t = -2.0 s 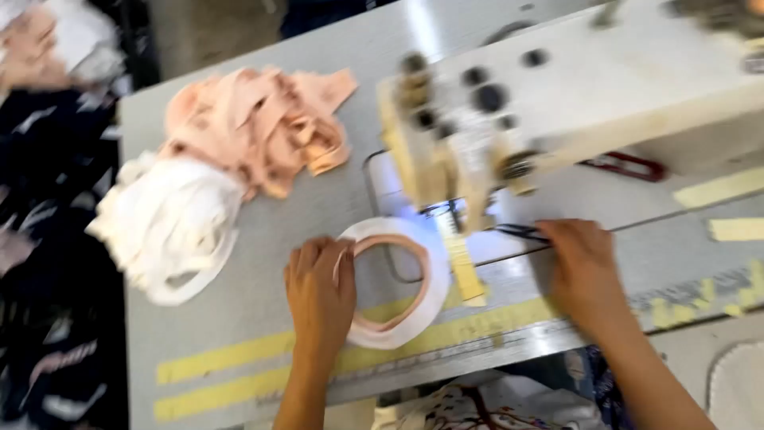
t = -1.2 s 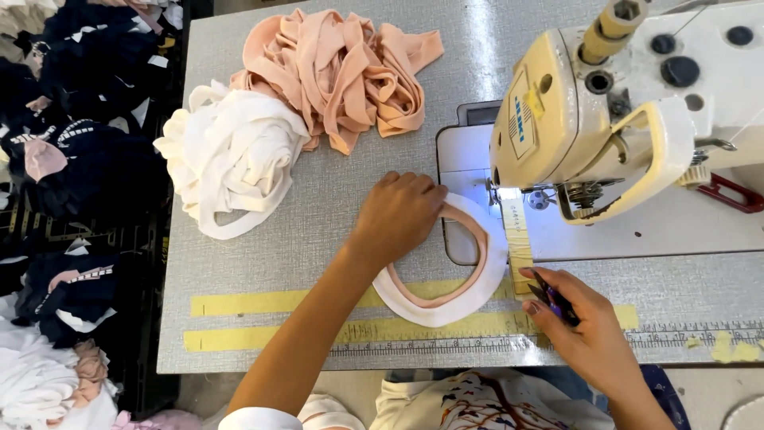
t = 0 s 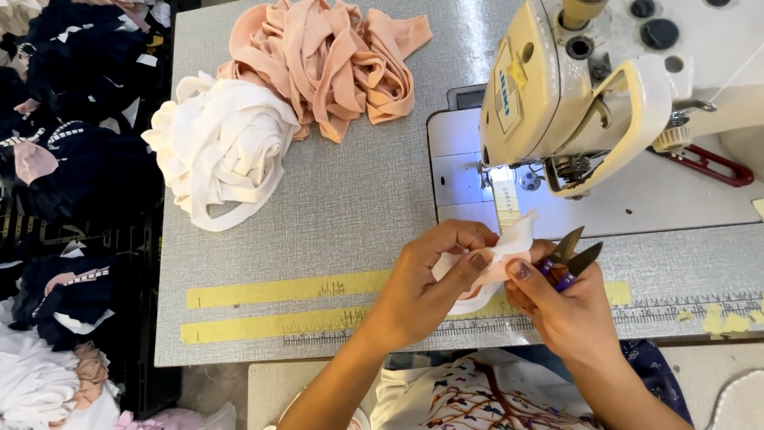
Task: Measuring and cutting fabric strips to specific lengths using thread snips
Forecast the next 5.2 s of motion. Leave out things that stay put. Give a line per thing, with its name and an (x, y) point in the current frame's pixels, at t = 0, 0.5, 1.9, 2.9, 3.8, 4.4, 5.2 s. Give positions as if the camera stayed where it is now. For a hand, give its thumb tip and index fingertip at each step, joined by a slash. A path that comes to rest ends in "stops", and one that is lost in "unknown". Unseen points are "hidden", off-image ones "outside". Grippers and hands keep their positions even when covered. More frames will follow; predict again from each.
white and peach fabric loop: (492, 264) (492, 263) (467, 263) (456, 286) (433, 301) (446, 287) (444, 262)
purple thread snips: (563, 265) (563, 279) (543, 293) (507, 363) (530, 348) (607, 221) (519, 293)
left hand: (485, 254)/(484, 267) (506, 294)/(506, 258) (456, 279)/(441, 252) (434, 270)/(436, 279) (372, 266)/(483, 237) (431, 275)/(424, 237) (454, 272)/(458, 231)
right hand: (515, 265)/(515, 272) (512, 277)/(502, 265) (487, 282)/(491, 282) (529, 354)/(465, 321) (496, 336)/(480, 298) (603, 239)/(608, 208) (477, 295)/(490, 299)

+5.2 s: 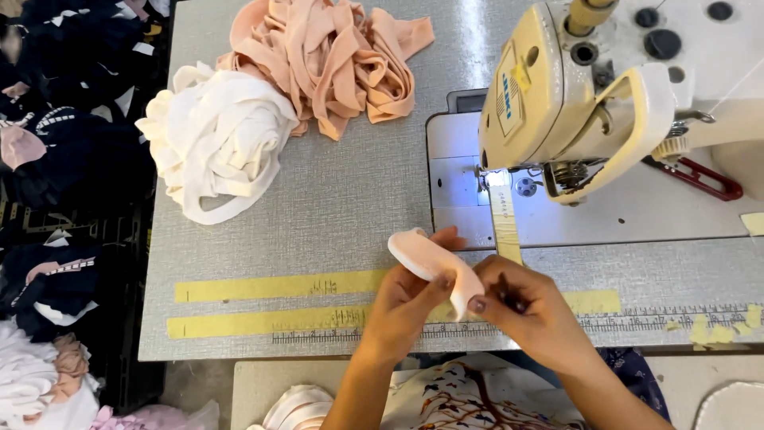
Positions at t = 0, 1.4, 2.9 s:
white and peach fabric loop: (438, 265) (476, 278) (492, 274)
purple thread snips: (511, 299) (548, 314) (566, 369)
left hand: (448, 275)/(453, 235) (468, 297)/(468, 295) (506, 314)/(505, 315)
right hand: (469, 299)/(481, 303) (576, 313)/(515, 270) (532, 339)/(508, 353)

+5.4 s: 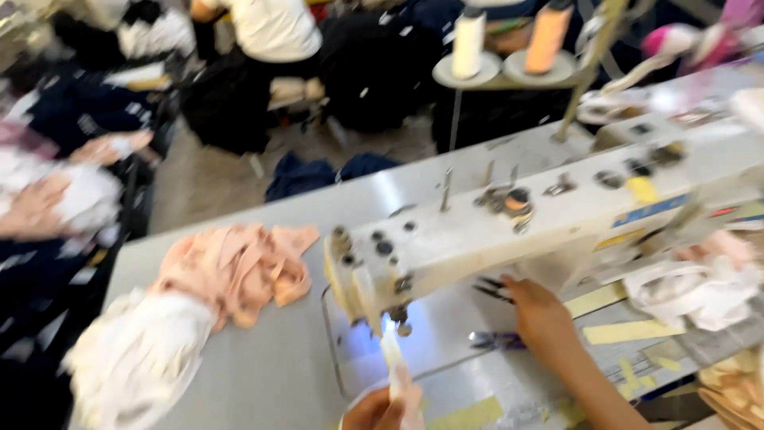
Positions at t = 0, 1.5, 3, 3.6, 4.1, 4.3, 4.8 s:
white and peach fabric loop: (403, 394) outside (356, 414) (365, 405) (369, 408) (367, 409) (363, 413)
red thread snips: (501, 289) outside outside outside outside outside outside
left hand: (406, 397)/(410, 393) outside outside (383, 423)/outside (387, 418)/(394, 428) stops
right hand: (515, 304)/(503, 280) outside/(411, 423) outside outside outside outside outside

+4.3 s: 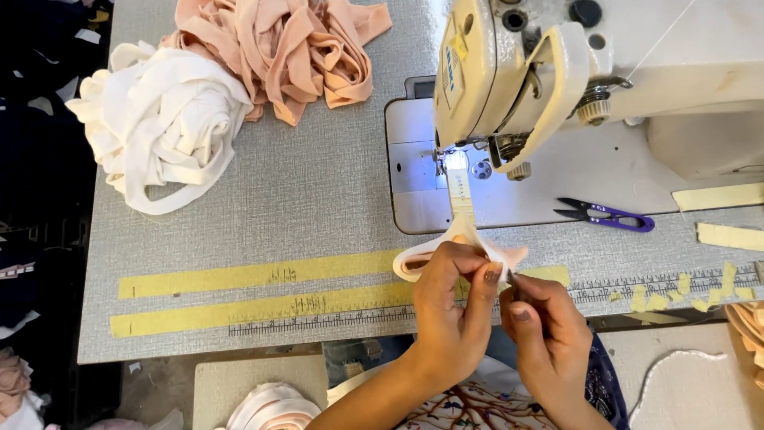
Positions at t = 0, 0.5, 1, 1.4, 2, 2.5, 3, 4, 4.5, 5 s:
white and peach fabric loop: (461, 247) (453, 250) (454, 249) (457, 248) (455, 248) (455, 251) (458, 252) (480, 279) (491, 283) (499, 264)
red thread snips: (517, 293) (519, 304) (523, 305) (525, 311) (524, 315) (525, 319) (552, 318) (538, 300) (540, 314) (523, 299)
left hand: (488, 267)/(486, 275) (492, 269)/(489, 272) (496, 272)/(492, 275) (496, 277)/(494, 281) (498, 279)/(494, 285) (498, 284)/(495, 290) (491, 277)/(488, 291) (488, 285)/(480, 283) (496, 293)/(485, 286) (487, 277)/(495, 280)
right hand: (521, 308)/(512, 283) (529, 302)/(515, 294) (531, 307)/(520, 294) (534, 311)/(522, 299) (533, 312)/(521, 300) (534, 314)/(521, 310) (549, 328)/(530, 296) (502, 284)/(504, 294) (517, 302)/(505, 302) (507, 292)/(504, 274)

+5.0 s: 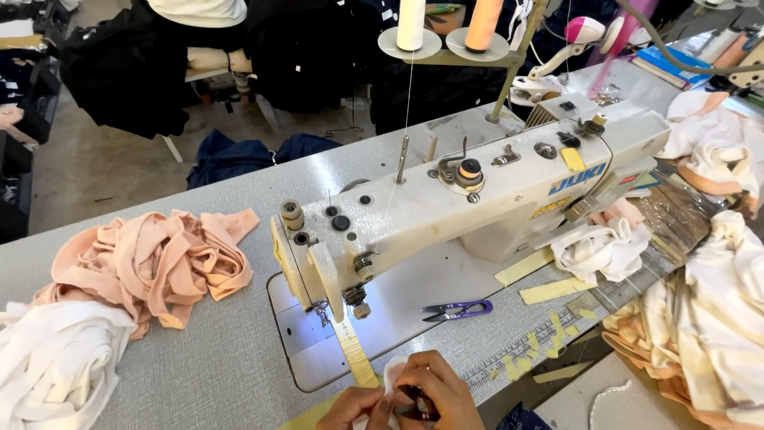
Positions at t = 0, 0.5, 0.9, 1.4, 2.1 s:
white and peach fabric loop: (394, 382) (397, 389) (394, 393) (378, 380) (376, 383)
red thread snips: (421, 406) (435, 406) outside (425, 412) (439, 405)
left hand: (389, 399)/(397, 399) (391, 399)/(395, 401) (386, 387)/(392, 379) (398, 395)/(396, 384) (399, 397)/(400, 387)
right hand: (409, 406)/(398, 389) (426, 395)/(406, 384) outside/(416, 403) (432, 425)/(411, 392) (441, 419)/(430, 403)

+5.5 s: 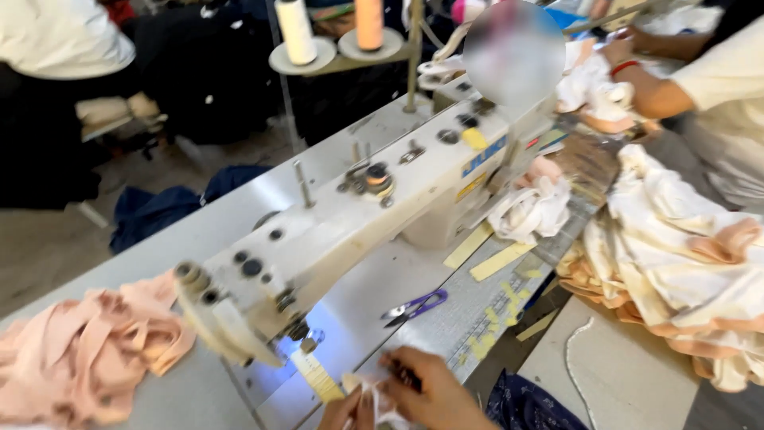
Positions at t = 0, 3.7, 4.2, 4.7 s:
white and peach fabric loop: (372, 397) hidden hidden (352, 414)
red thread snips: (406, 375) hidden hidden (377, 393)

